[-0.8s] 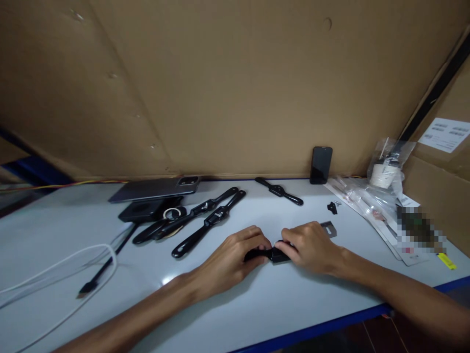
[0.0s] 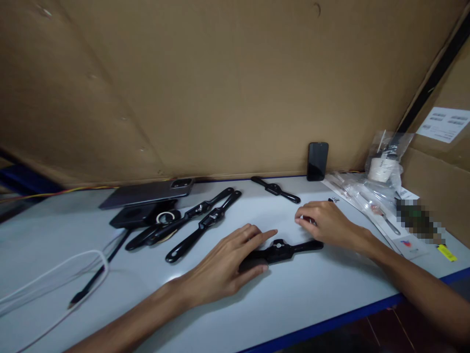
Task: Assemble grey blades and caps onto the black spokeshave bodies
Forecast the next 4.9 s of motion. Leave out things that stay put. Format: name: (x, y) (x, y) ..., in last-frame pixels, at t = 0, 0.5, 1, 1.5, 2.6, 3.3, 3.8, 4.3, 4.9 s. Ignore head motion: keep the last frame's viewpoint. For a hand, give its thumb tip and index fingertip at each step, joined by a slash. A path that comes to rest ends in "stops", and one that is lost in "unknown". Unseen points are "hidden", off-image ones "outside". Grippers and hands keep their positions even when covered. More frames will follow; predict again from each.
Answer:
black spokeshave: (278, 252) (266, 251) (229, 225) (227, 211) (229, 215) stops
black spokeshave: (273, 188) (273, 189) (278, 192) (288, 216) (276, 246) (275, 247) (276, 246) (278, 246) (282, 252)
grey slotted blade: (327, 226) (327, 226) (327, 226) (327, 226) (327, 226) (327, 226) (324, 225) (328, 219) (288, 231)
small black cap: (330, 201) (330, 201) (330, 201) (330, 201) (328, 202) (317, 204) (308, 205) stops
left hand: (266, 263)/(278, 235) (271, 272)/(284, 257) (240, 228)/(240, 232) (229, 223)/(239, 211) (262, 252)/(267, 243) (255, 249)/(263, 249) (256, 249)/(263, 250) (257, 250)/(264, 249) (259, 252)/(272, 248)
right hand: (298, 219)/(297, 225) (293, 215)/(288, 207) (297, 206)/(293, 194) (308, 232)/(297, 233) (333, 208)/(325, 203) (327, 200)/(321, 201) (330, 235)/(321, 223) (332, 231)/(322, 222) (286, 229)/(291, 221)

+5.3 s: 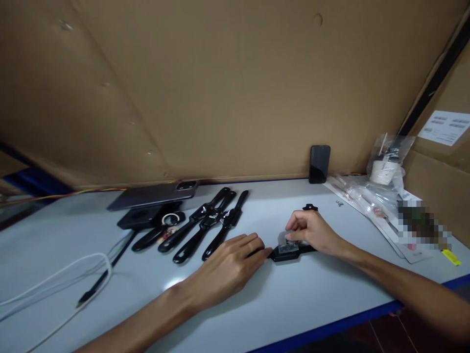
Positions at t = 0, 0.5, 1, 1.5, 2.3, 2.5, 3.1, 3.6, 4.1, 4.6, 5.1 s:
small black cap: (310, 208) (310, 208) (310, 208) (310, 208) (310, 208) (310, 208) (310, 208) (310, 208) (309, 210) (311, 213) (281, 252)
small silver screw: (339, 204) (339, 204) (339, 204) (339, 204) (337, 199) (336, 197) (284, 240) (324, 205) stops
right hand: (285, 239)/(290, 232) (281, 242)/(286, 237) (282, 242)/(285, 243) (335, 188)/(329, 189) (343, 201)/(337, 203) (338, 199)/(331, 200) (288, 241)/(285, 243) (327, 207)/(322, 210) (313, 213)/(309, 210) (316, 215)/(313, 212) (287, 247)/(284, 248)

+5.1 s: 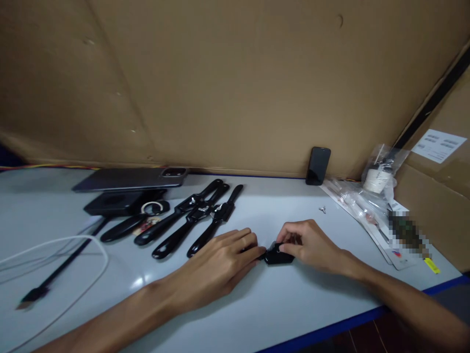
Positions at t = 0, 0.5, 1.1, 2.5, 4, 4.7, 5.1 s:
small silver screw: (322, 209) (324, 206) (325, 203) (275, 247) (280, 245) stops
left hand: (258, 254)/(267, 254) (258, 256)/(267, 255) (256, 254)/(272, 252) (258, 253)/(276, 249) (260, 257)/(270, 256) stops
right hand: (282, 248)/(279, 249) (306, 215)/(303, 216) (324, 209)/(322, 210) (276, 245)/(277, 253) (278, 247)/(286, 251) (277, 243)/(286, 251) (281, 249)/(284, 251)

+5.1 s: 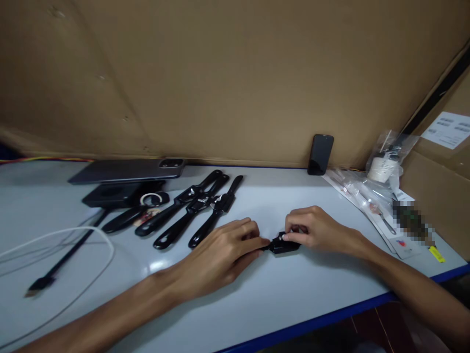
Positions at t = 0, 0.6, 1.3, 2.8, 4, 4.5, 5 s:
black spokeshave: (198, 204) (198, 204) (198, 204) (198, 204) (198, 204) (198, 204) (201, 194)
left hand: (261, 247)/(272, 246) (259, 247)/(272, 247) (260, 247)/(276, 241) (257, 248)/(277, 246) (258, 248)/(277, 246) (260, 247)/(278, 246) (246, 210)/(243, 195)
right hand: (282, 240)/(285, 241) (277, 237)/(292, 246) (282, 234)/(284, 235) (282, 239)/(281, 240) (281, 234)/(279, 240) (277, 240)/(287, 242) (292, 222)/(309, 228)

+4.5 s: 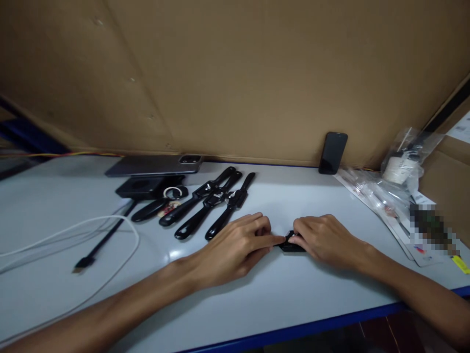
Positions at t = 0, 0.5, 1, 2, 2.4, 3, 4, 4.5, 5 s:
black spokeshave: (237, 198) (239, 191) (258, 206) (264, 212) (254, 199) stops
black spokeshave: (293, 245) (300, 246) (280, 238) (316, 202) (332, 214) (284, 242) stops
black spokeshave: (215, 199) (217, 189) (238, 195) (258, 197) (248, 188) (244, 189) stops
small black cap: (292, 242) (292, 242) (276, 241) (319, 201) (336, 214) (288, 242) (285, 239) stops
small silver screw: (292, 236) (299, 240) (281, 232) (314, 198) (329, 210) (287, 235) (285, 234) (284, 235) (281, 233)
left hand: (272, 243)/(289, 243) (258, 206)/(255, 191) (269, 213)/(272, 191) (265, 218)/(266, 187) (258, 199)/(258, 183) (274, 245)/(287, 236) (265, 240)/(278, 244) (264, 240)/(279, 238) (264, 239)/(287, 220)
right hand: (288, 238)/(298, 239) (303, 220)/(321, 228) (288, 246)/(293, 248) (342, 203)/(329, 202) (353, 213)/(341, 217) (289, 237)/(293, 236) (289, 226)/(298, 238) (292, 232)/(291, 240) (293, 231)/(278, 240)

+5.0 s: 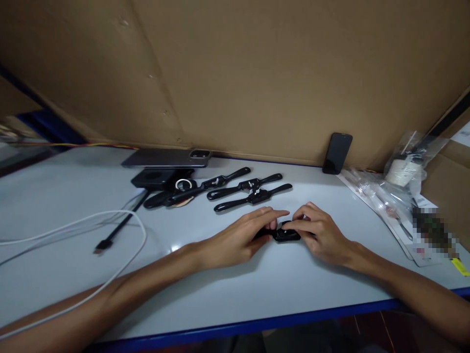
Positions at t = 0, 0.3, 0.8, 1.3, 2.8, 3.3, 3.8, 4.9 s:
left hand: (267, 233)/(291, 216) (270, 232)/(289, 226) (270, 232)/(291, 226) (271, 233)/(287, 231) (271, 234)/(289, 228) (271, 233)/(290, 227) (271, 232)/(288, 228) (273, 234)/(282, 227)
right hand: (296, 227)/(282, 234) (290, 229)/(290, 229) (300, 224)/(289, 233) (299, 227)/(287, 235) unknown

